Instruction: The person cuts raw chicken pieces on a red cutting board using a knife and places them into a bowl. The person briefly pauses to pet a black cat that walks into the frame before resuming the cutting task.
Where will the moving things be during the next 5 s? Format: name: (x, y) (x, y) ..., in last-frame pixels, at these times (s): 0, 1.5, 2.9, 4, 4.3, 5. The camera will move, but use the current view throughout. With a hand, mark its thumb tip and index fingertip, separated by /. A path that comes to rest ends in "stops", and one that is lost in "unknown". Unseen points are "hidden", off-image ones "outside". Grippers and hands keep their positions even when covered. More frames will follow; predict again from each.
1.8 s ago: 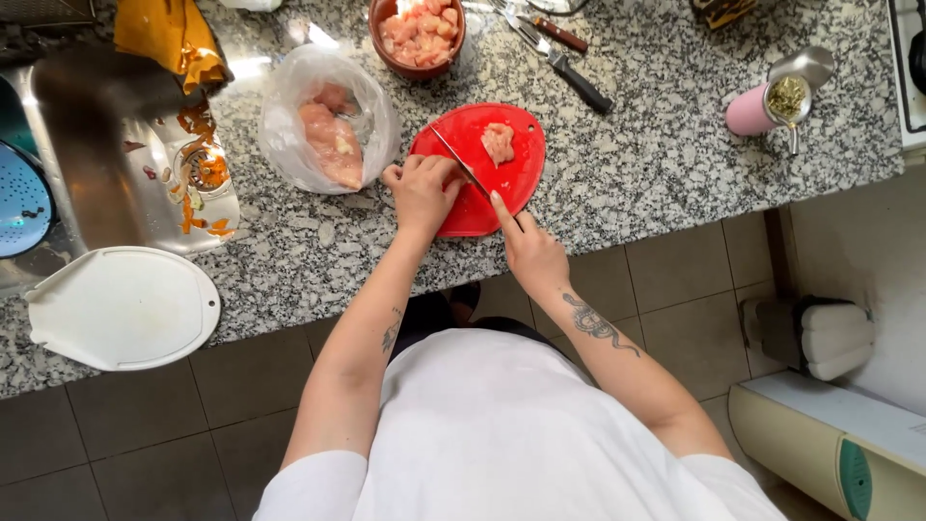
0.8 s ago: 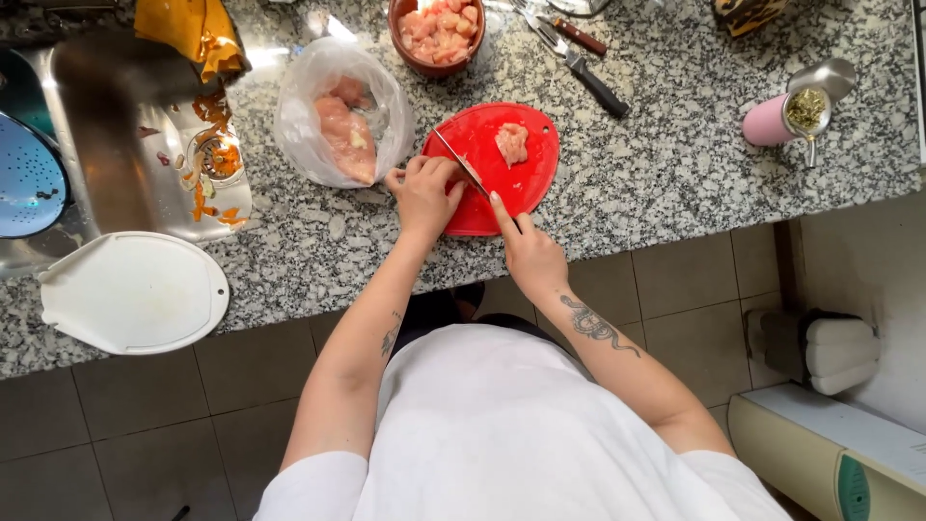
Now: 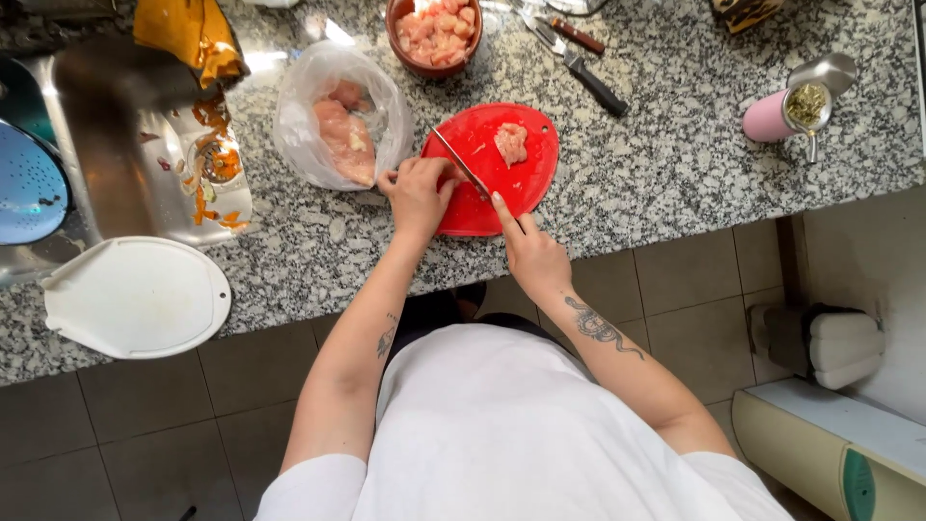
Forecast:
large black-handled kitchen knife: (476, 179) (583, 185) (499, 71) (519, 164) (504, 159) (466, 192)
small raw chicken fillet: (346, 95) (346, 95) hidden hidden hidden (266, 64)
left hand: (450, 179)/(449, 168) (466, 167)/(465, 145) (332, 44)/outside (342, 82)/(324, 65) (318, 79)/(309, 74) (280, 70)/(249, 50)
right hand: (510, 236)/(493, 198) (605, 223)/(606, 197) (528, 121)/(504, 92) (532, 231)/(533, 194) (519, 231)/(524, 193) (494, 247)/(487, 213)

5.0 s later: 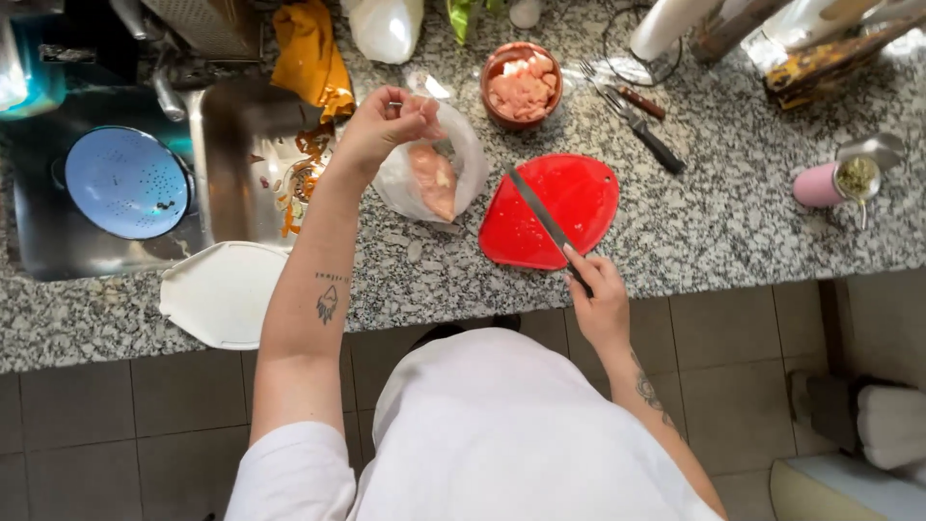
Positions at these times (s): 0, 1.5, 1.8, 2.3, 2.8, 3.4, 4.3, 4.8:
large black-handled kitchen knife: (551, 229) (589, 189) (608, 207) (585, 196) (585, 211) (590, 208) (570, 213) (572, 216)
small raw chicken fillet: (422, 119) (569, 200) (564, 200) (561, 205) (558, 204) (559, 206) (546, 207) (542, 208)
left hand: (431, 123)/(411, 108) (573, 209)/(575, 201) (569, 208)/(571, 202) (565, 210)/(569, 202) (560, 212)/(563, 198) (558, 212)/(557, 197) (548, 214)/(547, 199) (545, 212)/(544, 199)
right hand: (570, 277)/(568, 247) (600, 244)/(596, 208) (622, 262)/(618, 227) (597, 252)/(593, 218) (598, 267)/(592, 231) (605, 263)/(597, 227) (595, 267)/(584, 232) (595, 273)/(582, 238)

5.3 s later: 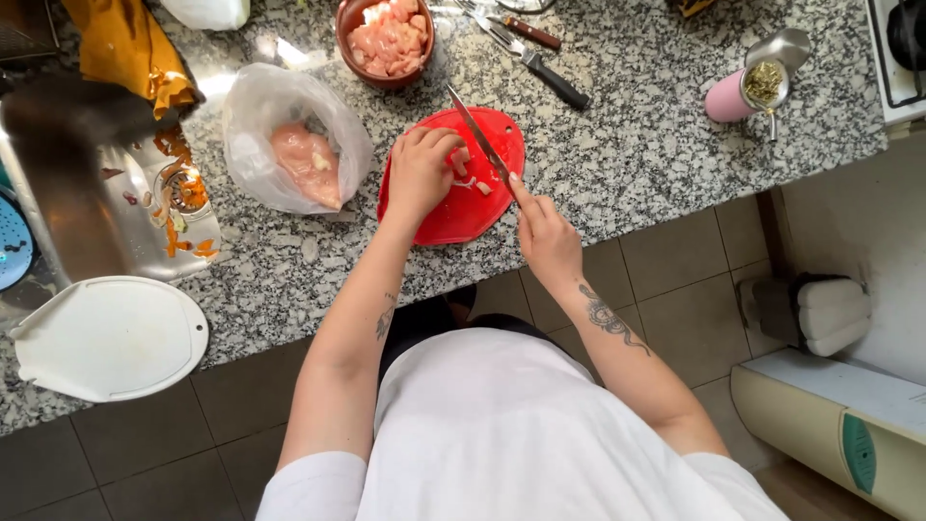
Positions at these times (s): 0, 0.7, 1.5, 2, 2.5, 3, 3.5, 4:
large black-handled kitchen knife: (491, 152) (486, 188) (509, 160) (513, 178) (493, 155) (438, 59) (451, 85) (488, 114)
small raw chicken fillet: (450, 162) (454, 171) (434, 167) (422, 165) stops
bunch of diced raw chicken: (489, 154) (489, 154) (489, 154) (486, 148) (470, 109) (368, 13) hidden hidden
left hand: (448, 167)/(459, 148) (460, 173)/(455, 166) (471, 178)/(462, 167) (477, 167)/(475, 146) (471, 138)/(467, 107) (367, 77)/(369, 40) (431, 94)/(427, 75) (366, 48)/(378, 19)
right hand: (525, 215)/(511, 177) (514, 252)/(499, 213) (530, 215)/(528, 180) (541, 222)/(535, 190) (511, 195)/(512, 160) (473, 114)/(457, 82) (491, 123)/(467, 103) (528, 169)/(518, 135)

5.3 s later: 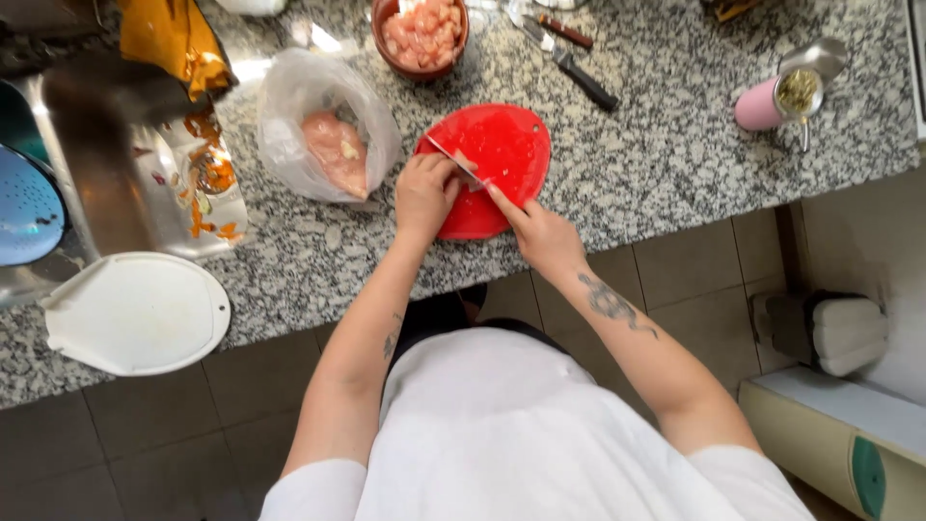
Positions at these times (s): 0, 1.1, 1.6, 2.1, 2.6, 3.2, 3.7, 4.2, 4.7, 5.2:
large black-handled kitchen knife: (470, 172) (561, 199) (514, 205) (519, 200) (552, 184) (529, 130) (533, 150) (537, 194) (517, 219) (528, 215)
small raw chicken fillet: (451, 171) (476, 169) (472, 171) (463, 170) (442, 173) (442, 173) (442, 173) (442, 173) (441, 182) (465, 182)
left hand: (454, 181)/(455, 170) (473, 164)/(481, 158) (476, 173)/(470, 163) (461, 153)/(454, 147) (507, 176)/(507, 165) outside (408, 35)/(436, 14) (435, 161)/(440, 138) (426, 203)/(435, 186) (453, 177)/(457, 163)
right hand: (517, 218)/(489, 189) (600, 259)/(588, 229) (545, 264)/(528, 225) (554, 258)/(539, 221) (578, 236)/(576, 204) (544, 185)/(550, 149) (551, 212)/(557, 174) (559, 250)/(561, 213) (548, 272)/(541, 240) (558, 271)/(550, 238)

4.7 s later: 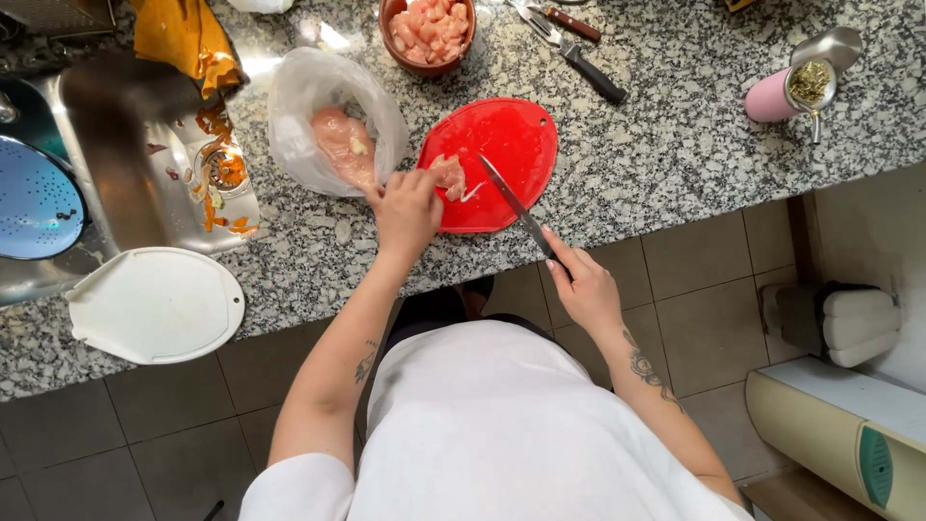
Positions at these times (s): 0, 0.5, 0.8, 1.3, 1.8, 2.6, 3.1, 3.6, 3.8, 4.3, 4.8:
large black-handled kitchen knife: (521, 211) (532, 208) (524, 204) (509, 191) (507, 187) (573, 187) (525, 162) (567, 174) (555, 190) (491, 65) (551, 103)
small raw chicken fillet: (447, 175) (471, 175) (477, 172) (475, 172) (469, 177) (463, 185) stops
raw chicken strip: hidden hidden hidden hidden (500, 172) (509, 143) (506, 146) (510, 145) (516, 145) (438, 6) hidden
left hand: (432, 196)/(440, 179) (458, 170)/(462, 156) (485, 182)/(480, 169) (483, 180)/(478, 164) (470, 170)/(467, 160) (496, 148)/(495, 133) (501, 151)/(497, 142) (499, 147)/(492, 137) (508, 160)/(504, 141) (436, 43)/(433, 14) (428, 17)/outside
right hand: (551, 264)/(544, 232) (561, 262)/(553, 231) (555, 255)/(540, 224) (541, 247)/(524, 214) (543, 236)/(525, 204) (614, 244)/(600, 216) (540, 218)/(536, 181) (578, 231)/(581, 191) (574, 234)/(573, 203) (514, 120)/(508, 78) (578, 149)/(562, 120)

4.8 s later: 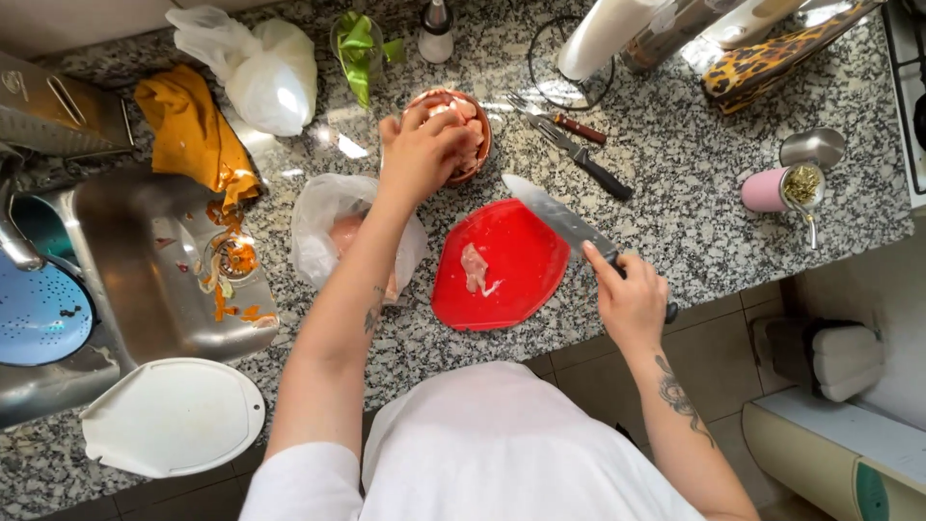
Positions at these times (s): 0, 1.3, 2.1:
large black-handled kitchen knife: (576, 232) (580, 325) (559, 326)
small raw chicken fillet: (475, 268) (456, 255) hidden
left hand: (457, 156)/(464, 136) (468, 299)/(458, 292) (417, 371)/(408, 357)
right hand: (603, 274)/(588, 250) (604, 376)/(603, 354) (556, 343)/(559, 317)

